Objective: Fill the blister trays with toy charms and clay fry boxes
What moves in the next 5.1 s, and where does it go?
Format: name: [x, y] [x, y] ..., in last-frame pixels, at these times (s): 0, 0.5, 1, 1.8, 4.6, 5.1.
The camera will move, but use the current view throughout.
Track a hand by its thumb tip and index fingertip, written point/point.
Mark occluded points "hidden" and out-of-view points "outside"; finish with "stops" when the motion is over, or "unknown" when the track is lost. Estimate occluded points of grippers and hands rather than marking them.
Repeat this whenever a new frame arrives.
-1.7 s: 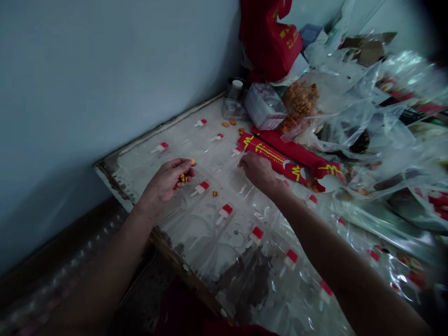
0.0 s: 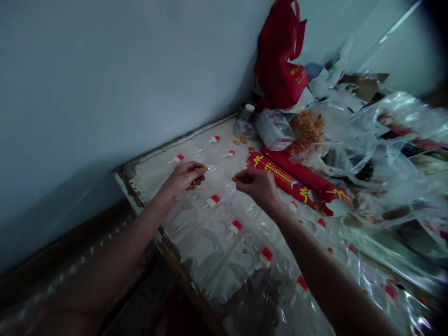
handful of orange burger charms: [197, 181] [206, 175] [208, 174] [207, 170] [176, 148] [174, 144]
small burger charm: [234, 178] [231, 164] [229, 165] hidden hidden [230, 167]
small burger charm: hidden hidden [216, 164] [215, 159] [212, 150] [212, 150]
left hand: [209, 170]/[205, 172] [217, 164]/[216, 168] [218, 163]/[218, 168] [216, 160]/[218, 163] [180, 141]/[181, 136] [177, 136]/[181, 131]
right hand: [237, 185]/[234, 180] [233, 164]/[229, 164] [231, 164]/[229, 165] [216, 161]/[213, 158] [200, 134]/[199, 134] [191, 127]/[194, 129]

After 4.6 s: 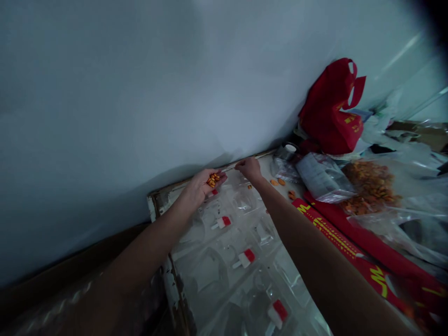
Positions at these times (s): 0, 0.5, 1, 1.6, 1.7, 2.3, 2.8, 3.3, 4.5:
handful of orange burger charms: [213, 179] [213, 176] [199, 207] [158, 206] [160, 206] [161, 205] [167, 207] [181, 217] [169, 227]
small burger charm: hidden hidden [213, 192] [190, 185] [193, 185] stops
small burger charm: hidden hidden hidden hidden hidden hidden hidden [216, 189] [197, 210]
left hand: [219, 173]/[220, 168] [217, 169]/[223, 165] [206, 193]/[209, 187] [162, 194]/[162, 187] [161, 194]/[162, 187] [164, 193]/[167, 186] [166, 188]/[176, 185] [185, 202]/[192, 196] [175, 209]/[181, 202]
right hand: [237, 168]/[236, 167] [232, 161]/[234, 163] [215, 195]/[215, 191] [190, 185]/[192, 183] [192, 186]/[193, 185] [198, 182]/[194, 184] [185, 190]/[179, 190] [215, 190]/[215, 187] [201, 213]/[199, 216]

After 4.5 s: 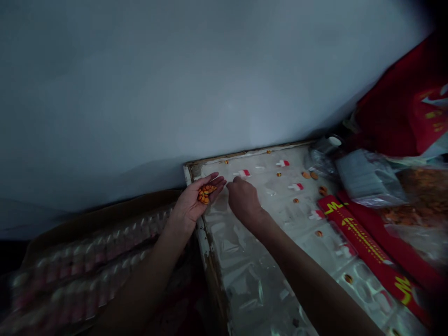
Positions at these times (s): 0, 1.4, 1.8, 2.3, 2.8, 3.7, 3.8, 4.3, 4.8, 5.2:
handful of orange burger charms: [205, 193] [217, 228] [215, 229] [217, 229] [237, 250] [250, 258] [248, 257] [281, 283] outside outside
left hand: [211, 179]/[217, 174] [228, 212]/[237, 207] [226, 213]/[233, 208] [225, 214]/[233, 209] [250, 229]/[260, 229] [260, 233]/[274, 229] [259, 233]/[272, 229] [296, 255]/[314, 263] outside outside
right hand: [232, 188]/[228, 190] [250, 215]/[249, 215] [254, 219]/[250, 219] [249, 227]/[245, 226] [251, 243]/[242, 238] [269, 260]/[269, 257] [270, 259]/[272, 256] [299, 290]/[289, 275] outside outside

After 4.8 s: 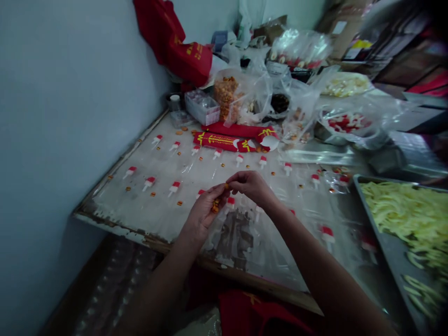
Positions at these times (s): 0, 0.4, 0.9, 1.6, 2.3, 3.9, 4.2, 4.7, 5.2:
handful of orange burger charms: [216, 204] [236, 241] [173, 262] [167, 245] [214, 249] [240, 225] [252, 221] [254, 219] [276, 230]
small burger charm: [227, 186] [249, 217] [233, 227] [207, 211] hidden [223, 222] stops
small burger charm: hidden hidden hidden hidden [220, 214] hidden hidden hidden [209, 210]
small burger charm: hidden hidden hidden hidden hidden [253, 231] [277, 227] [271, 226] hidden
left hand: [224, 185]/[225, 184] [250, 217]/[244, 216] [175, 234]/[174, 237] [171, 222]/[173, 221] [229, 223]/[225, 224] [238, 204]/[240, 208] [248, 201]/[249, 205] [251, 199]/[254, 204] [274, 211]/[282, 215]
right hand: [229, 185]/[225, 184] [246, 217]/[244, 211] [234, 225]/[231, 214] [212, 208]/[208, 208] [225, 221]/[218, 219] [254, 229]/[255, 225] [276, 223]/[279, 224] [272, 223]/[277, 222] [292, 243]/[287, 235]

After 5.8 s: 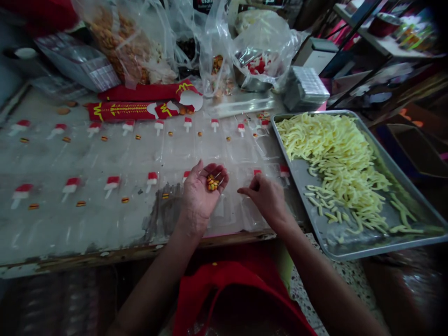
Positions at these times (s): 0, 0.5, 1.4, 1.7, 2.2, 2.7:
handful of orange burger charms: [212, 182] [216, 184] [238, 187] [246, 190] [268, 196] [257, 180]
small burger charm: hidden hidden hidden [248, 187] [269, 199] [287, 197]
left hand: [203, 162]/[212, 166] [209, 161]/[218, 167] [238, 175]/[246, 176] [253, 186]/[249, 185] [270, 193]/[263, 192] [265, 181]/[258, 179]
right hand: [239, 188]/[248, 189] [244, 191]/[241, 191] [242, 191]/[241, 190] [254, 191]/[250, 192] [271, 205]/[271, 197] [289, 199]/[287, 193]

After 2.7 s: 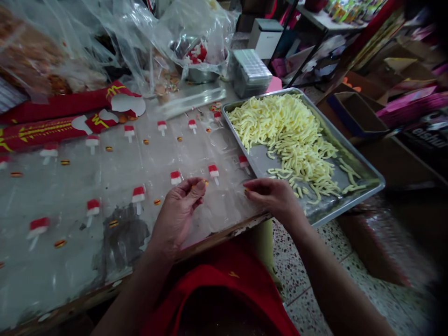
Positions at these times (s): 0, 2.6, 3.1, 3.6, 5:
small burger charm: [246, 190] [234, 186] stops
handful of fried egg charms: hidden hidden hidden [36, 65] [142, 186]

